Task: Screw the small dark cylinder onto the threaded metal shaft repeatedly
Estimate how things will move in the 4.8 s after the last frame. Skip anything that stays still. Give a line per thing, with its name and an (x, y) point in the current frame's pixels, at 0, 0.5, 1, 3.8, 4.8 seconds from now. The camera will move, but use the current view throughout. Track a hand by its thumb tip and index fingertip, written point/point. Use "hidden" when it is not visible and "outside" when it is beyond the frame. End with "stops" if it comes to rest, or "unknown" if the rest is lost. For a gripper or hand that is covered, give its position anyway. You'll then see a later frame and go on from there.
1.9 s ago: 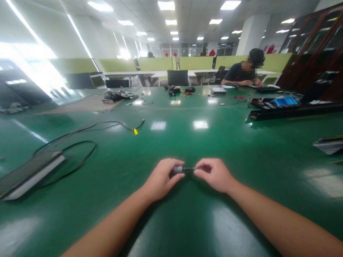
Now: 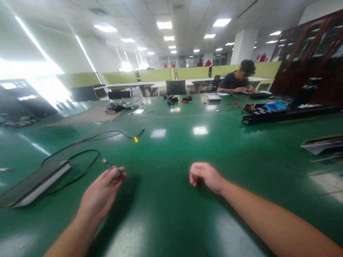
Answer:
threaded metal shaft with dark cylinder: (114, 171) (80, 197) outside (107, 204) (183, 175)
right hand: (191, 169)/(194, 178) (188, 177)/(191, 182) (188, 208)/(183, 198) (183, 202)/(177, 189) (194, 174)/(192, 169)

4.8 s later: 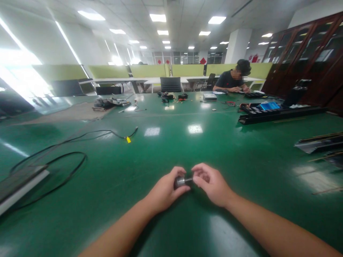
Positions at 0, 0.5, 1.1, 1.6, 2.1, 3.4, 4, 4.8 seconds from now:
right hand: (193, 179)/(191, 173) (196, 188)/(191, 181) (192, 186)/(187, 183) (192, 185)/(188, 184) (193, 184)/(190, 182) (193, 185)/(191, 183) stops

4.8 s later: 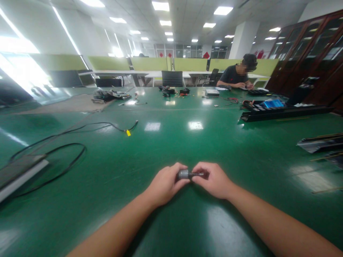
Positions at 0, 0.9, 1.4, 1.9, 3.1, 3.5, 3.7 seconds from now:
left hand: (188, 181)/(187, 171) (188, 180)/(187, 171) (187, 179)/(186, 170) (187, 179)/(186, 170) (185, 177)/(184, 168) stops
right hand: (194, 179)/(192, 177) (194, 178)/(193, 177) (195, 176)/(194, 175) (195, 177)/(195, 176) (197, 174)/(197, 173) stops

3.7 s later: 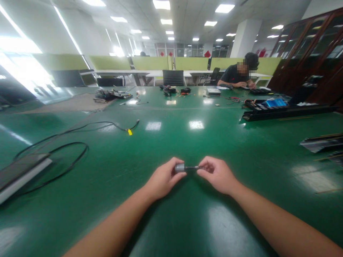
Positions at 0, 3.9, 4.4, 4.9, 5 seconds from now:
threaded metal shaft with dark cylinder: (184, 168) hidden hidden (110, 182) (145, 169)
right hand: (198, 171)/(199, 170) (219, 250)/outside (185, 191)/(187, 192) (191, 198)/(187, 189) (194, 191)/(190, 181)

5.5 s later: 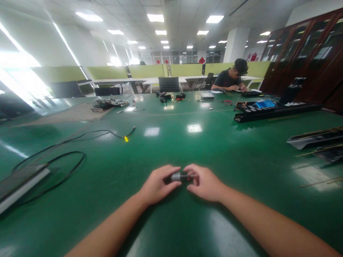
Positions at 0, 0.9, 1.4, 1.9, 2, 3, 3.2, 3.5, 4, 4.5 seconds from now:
left hand: (180, 183)/(181, 171) (182, 185)/(184, 176) (186, 187)/(187, 181) (186, 187)/(187, 182) (186, 187)/(187, 182) (185, 186)/(185, 182) (185, 186)/(186, 181) (185, 186)/(186, 181) (184, 184)/(185, 180) (183, 183)/(184, 179)
right hand: (190, 188)/(184, 173) (188, 187)/(184, 182) (188, 186)/(185, 185) (188, 185)/(186, 186) (188, 185)/(186, 186) (188, 185)/(188, 185) (189, 185)/(188, 185) (188, 185)/(188, 185) (189, 184)/(189, 183) (190, 182)/(189, 182)

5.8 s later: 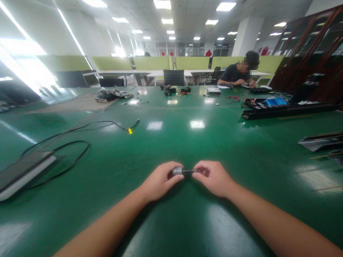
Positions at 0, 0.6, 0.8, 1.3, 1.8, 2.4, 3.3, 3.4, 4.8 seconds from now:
threaded metal shaft with dark cylinder: (181, 171) (181, 171) (180, 171) (181, 170) (180, 170) (180, 170) (160, 151) (155, 151) outside
left hand: (183, 176)/(184, 170) (182, 175)/(183, 169) (181, 175)/(183, 169) (181, 175)/(183, 169) (181, 175)/(183, 169) (181, 174)/(182, 169) (164, 153)/(162, 152) (161, 153)/(160, 152) (154, 207)/(158, 185)
right hand: (195, 175)/(194, 175) (195, 174)/(194, 174) (195, 173)/(194, 174) (195, 173)/(195, 174) (195, 173)/(195, 174) (196, 173)/(195, 173) (202, 158)/(202, 171) (201, 159)/(201, 173) (188, 195)/(184, 189)

